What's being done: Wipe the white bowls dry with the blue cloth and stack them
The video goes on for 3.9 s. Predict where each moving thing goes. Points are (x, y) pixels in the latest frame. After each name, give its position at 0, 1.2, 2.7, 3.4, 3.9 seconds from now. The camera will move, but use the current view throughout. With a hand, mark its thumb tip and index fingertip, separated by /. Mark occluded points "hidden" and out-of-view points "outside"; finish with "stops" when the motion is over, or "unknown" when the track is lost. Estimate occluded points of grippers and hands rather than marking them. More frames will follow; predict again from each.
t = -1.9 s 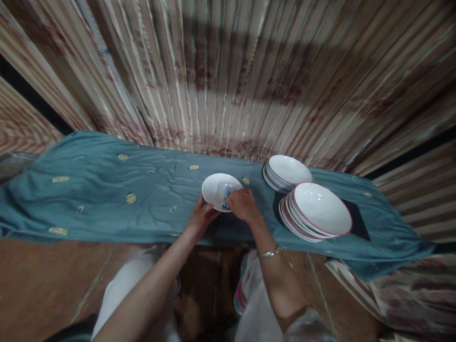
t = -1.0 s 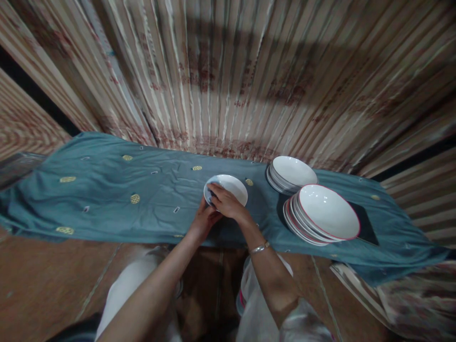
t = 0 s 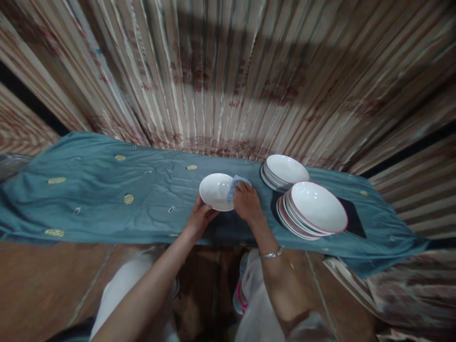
light blue cloth: (236, 188) (206, 201) (218, 194) (206, 193) (217, 192)
left hand: (215, 205)/(207, 188) (207, 195)/(209, 190) (211, 199)/(206, 189) stops
right hand: (236, 194)/(233, 193) (206, 200)/(201, 204) (221, 197)/(220, 201) (209, 194)/(206, 195) (220, 194)/(220, 196)

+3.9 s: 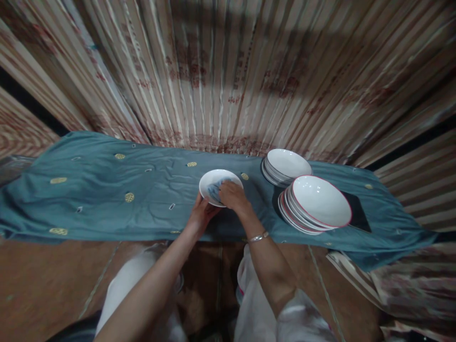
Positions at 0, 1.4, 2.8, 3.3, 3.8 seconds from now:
light blue cloth: (217, 188) (248, 178) (241, 185) (235, 176) (217, 184)
left hand: (211, 196)/(206, 186) (211, 201)/(195, 192) (228, 205)/(233, 204) (222, 190)/(222, 193) (210, 190)/(213, 187)
right hand: (220, 191)/(220, 193) (247, 181)/(244, 186) (240, 183)/(234, 183) (236, 180)/(230, 173) (214, 198)/(209, 182)

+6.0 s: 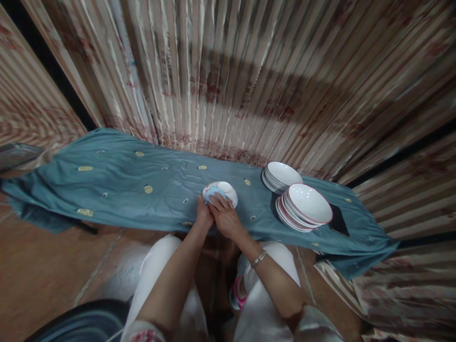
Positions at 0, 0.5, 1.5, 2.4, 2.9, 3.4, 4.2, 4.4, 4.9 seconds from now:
light blue cloth: (214, 195) (206, 185) (221, 181) (237, 198) (227, 206) (216, 194) (216, 182) (218, 181) (229, 183)
right hand: (213, 212)/(205, 205) (203, 195)/(203, 198) (225, 176)/(222, 182) (228, 206)/(237, 197) (220, 222)/(221, 207) (215, 210)/(208, 200) (218, 185)/(216, 182) (223, 183)/(219, 180) (234, 188)/(232, 182)

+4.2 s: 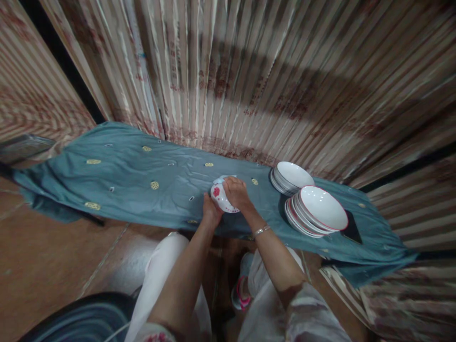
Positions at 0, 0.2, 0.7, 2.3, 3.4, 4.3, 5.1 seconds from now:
light blue cloth: (223, 181) (225, 179) (237, 182) (216, 187) (233, 178) (245, 196) (233, 186)
right hand: (225, 183)/(222, 180) (230, 182)/(226, 178) (241, 187)/(239, 180) (213, 200)/(208, 199) (239, 179)/(233, 185) (236, 204)/(243, 195) (231, 195)/(230, 185)

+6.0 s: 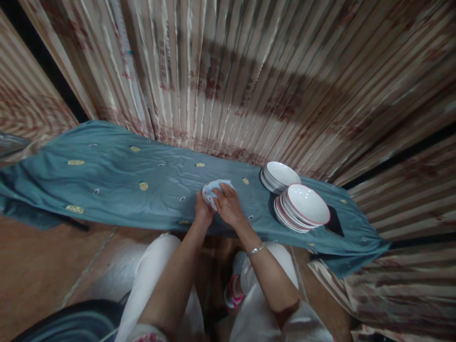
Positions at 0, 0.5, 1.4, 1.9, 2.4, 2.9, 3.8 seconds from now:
light blue cloth: (215, 189) (216, 181) (230, 189) (225, 182) (233, 190) (228, 193) (214, 184)
right hand: (214, 198)/(212, 190) (218, 184)/(216, 179) (225, 198)/(224, 191) (222, 191)/(222, 183) (230, 201)/(229, 190) (223, 208)/(220, 195) (216, 184)/(215, 182)

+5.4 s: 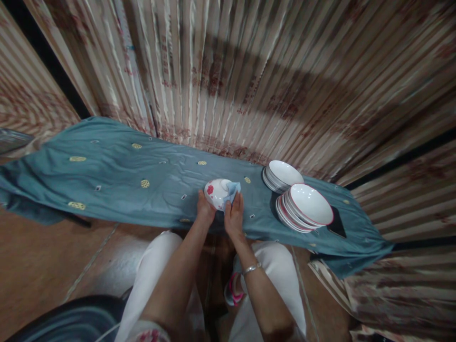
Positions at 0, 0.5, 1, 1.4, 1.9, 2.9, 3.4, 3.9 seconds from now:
light blue cloth: (232, 192) (214, 197) (206, 187) (204, 183) (222, 177) (232, 194) (217, 198) (216, 205)
right hand: (228, 203)/(236, 191) (217, 212)/(211, 200) (206, 197)/(203, 196) (209, 183)/(207, 186) (226, 177)/(222, 182) (224, 206)/(232, 193) (213, 214)/(210, 203) (221, 217)/(212, 214)

